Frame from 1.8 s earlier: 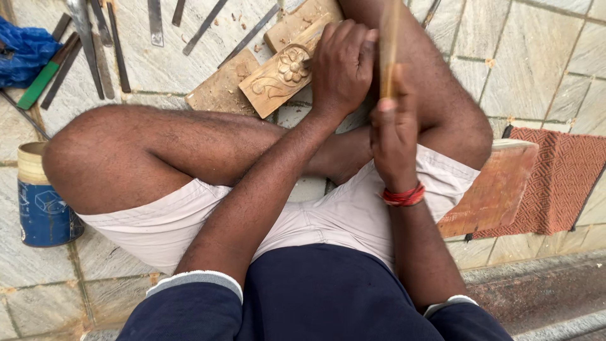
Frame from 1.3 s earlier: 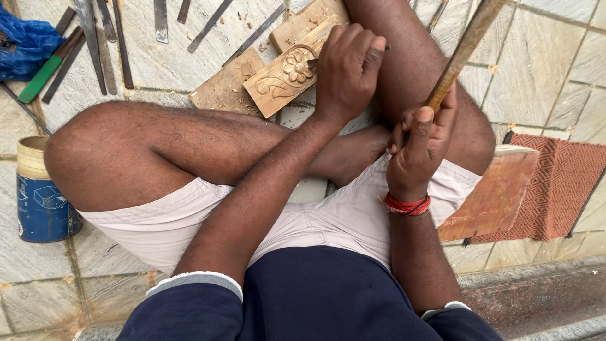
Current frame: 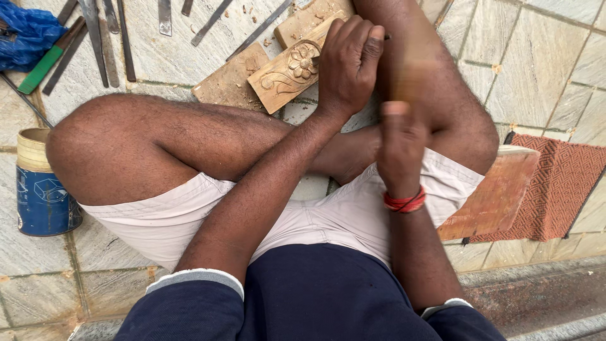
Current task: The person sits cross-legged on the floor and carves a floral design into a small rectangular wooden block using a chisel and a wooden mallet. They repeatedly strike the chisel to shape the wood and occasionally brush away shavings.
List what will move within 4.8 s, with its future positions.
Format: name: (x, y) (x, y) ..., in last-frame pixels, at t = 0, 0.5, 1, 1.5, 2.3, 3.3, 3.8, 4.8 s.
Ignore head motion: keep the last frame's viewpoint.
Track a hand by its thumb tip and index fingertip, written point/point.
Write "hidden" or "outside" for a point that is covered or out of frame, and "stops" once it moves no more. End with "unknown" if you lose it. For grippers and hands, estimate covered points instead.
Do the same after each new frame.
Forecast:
flat wooden mallet stick: (409, 57) (444, 51) (408, 48) (445, 64) (428, 81) (395, 74) (381, 76) (223, 84)
dark steel carving chisel: (316, 61) (316, 63) (353, 35) (233, 32) (274, 26) (260, 33) (257, 68) (255, 61)
left hand: (377, 30)/(374, 44) (380, 30)/(372, 47) (347, 34)/(347, 49) (238, 21)/(231, 11) (284, 33)/(283, 17) (275, 41)/(266, 33) (273, 60)/(274, 52) (271, 57)/(272, 50)
right hand: (425, 108)/(462, 79) (390, 104)/(410, 69) (396, 111)/(423, 70) (429, 101)/(447, 73) (415, 106)/(409, 82) (391, 108)/(394, 78) (373, 125)/(389, 95) (292, 164)/(284, 140)

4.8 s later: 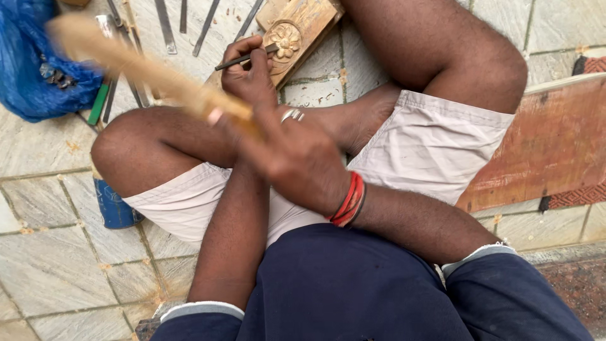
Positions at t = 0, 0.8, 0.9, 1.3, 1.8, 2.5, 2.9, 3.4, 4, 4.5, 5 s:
flat wooden mallet stick: (156, 74) (210, 64) (171, 71) (156, 146) (163, 148) (389, 41) (380, 36) (379, 3) outside outside outside
dark steel carving chisel: (245, 58) (255, 58) (249, 58) (273, 76) (255, 75) (261, 76) (251, 52) outside hidden hidden hidden
thin steel carving chisel: (184, 15) (184, 15) (184, 15) (184, 15) (184, 15) (184, 15) (184, 15) (184, 15) (184, 15) outside outside
left hand: (258, 50)/(257, 44) (262, 51)/(259, 44) (262, 51)/(261, 45) (283, 64)/(285, 58) (268, 64)/(263, 64) (280, 63)/(281, 55) (269, 39)/(273, 36) (184, 29)/(184, 17) (161, 15)/(159, 4) (189, 3)/outside outside
right hand: (245, 131)/(227, 111) (263, 121)/(244, 92) (262, 130)/(234, 105) (251, 191)/(229, 161) (260, 194)/(241, 162) (382, 112)/(393, 81) (377, 108)/(388, 73) (380, 101)/(378, 75) (380, 96)/(377, 75) stops

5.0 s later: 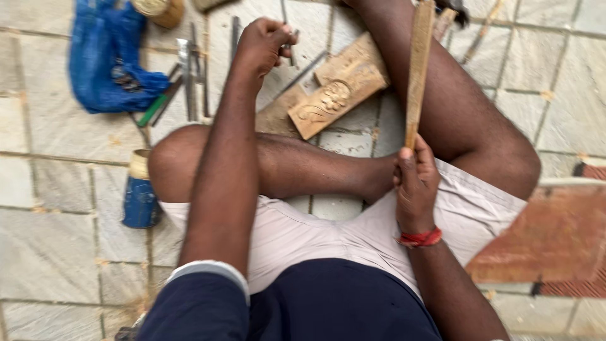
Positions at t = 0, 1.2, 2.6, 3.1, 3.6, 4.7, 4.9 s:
flat wooden mallet stick: (419, 74) (413, 100) (433, 97) (396, 99) (395, 98) (415, 106) (386, 105)
thin steel carving chisel: (288, 33) hidden hidden hidden (364, 82) (296, 113) (296, 113)
left hand: (289, 33)/(289, 32) (361, 79)/(349, 87) unknown
right hand: (407, 151)/(404, 133) (404, 148)/(404, 129) (419, 129)/(444, 98) (407, 127)/(434, 95) (405, 133)/(422, 105) (413, 137)/(428, 99) (394, 130)/(381, 94)

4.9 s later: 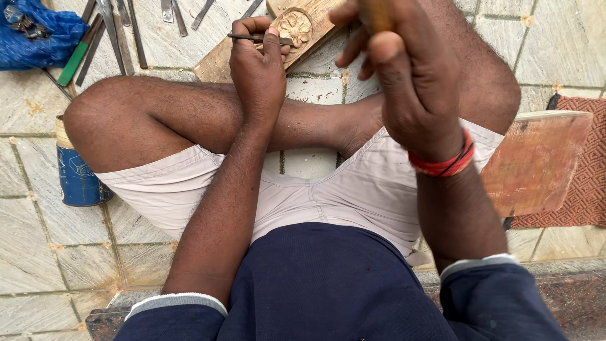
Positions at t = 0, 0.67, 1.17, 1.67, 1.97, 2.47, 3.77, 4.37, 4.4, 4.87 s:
flat wooden mallet stick: (377, 14) (147, 10) (221, 8) (233, 1) (237, 3) (406, 15) (192, 23) (231, 50) (232, 51) (218, 49)
thin steel carving chisel: (259, 39) hidden hidden (256, 20) (275, 30) (261, 28) hidden hidden hidden hidden
left hand: (271, 29)/(267, 25) (276, 31)/(265, 32) (275, 22)/(264, 23) (273, 18)/(267, 23) (275, 21)/(269, 20) (278, 23)/(270, 12) (282, 46)/(274, 45) (285, 52)/(271, 49) (285, 52)/(272, 47) (284, 54)/(271, 53)
right hand: (388, 49)/outside (270, 33)/(247, 8) (275, 22)/outside (277, 16)/outside (300, 15)/outside (403, 44)/(411, 6) (318, 76)/(296, 13) (292, 61)/(266, 32) (295, 62)/(267, 33) (296, 63)/(277, 36)

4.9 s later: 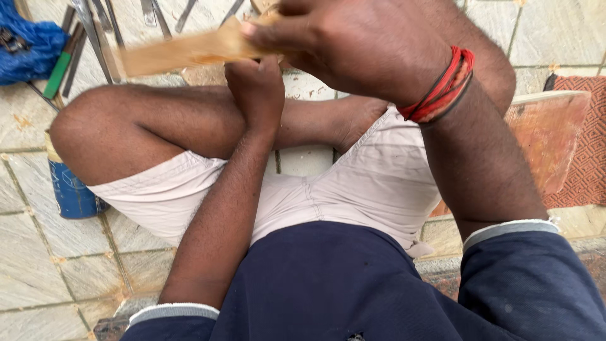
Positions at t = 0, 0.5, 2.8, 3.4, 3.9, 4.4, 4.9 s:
flat wooden mallet stick: (194, 49) (382, 18) (386, 28) (392, 26) (403, 26) (367, 33) (389, 31)
thin steel carving chisel: hidden (236, 14) hidden hidden (341, 14) (337, 22) (260, 27)
left hand: (270, 50)/(257, 49) (256, 14)/outside unknown
right hand: (277, 60)/(255, 33) (381, 49)/(391, 3) (373, 68)/(391, 28) (390, 64)/(410, 27) (399, 65)/(420, 28) (372, 81)/(390, 45) (381, 76)/(404, 41)

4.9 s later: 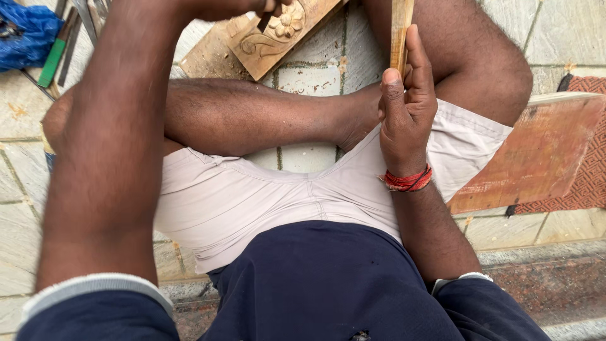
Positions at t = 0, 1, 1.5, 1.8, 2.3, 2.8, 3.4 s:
flat wooden mallet stick: (401, 28) (379, 37) (338, 34) (222, 27) (193, 36) (204, 19) (251, 17)
thin steel carving chisel: (265, 19) (247, 33) (250, 32) (252, 40) (254, 38) (257, 36) (252, 28)
left hand: (255, 8)/(254, 8) (260, 27)/(257, 26) (265, 28)/(260, 26) (265, 25)/(264, 27) (274, 31)/(265, 30) (273, 18)/(274, 29) (267, 24)/(263, 24)
right hand: (390, 77)/(415, 40) (375, 81)/(398, 39) (348, 71)/(345, 11) (285, 57)/(272, 20) (269, 43)/(250, 23) (290, 37)/(269, 19) (322, 36)/(303, 14)

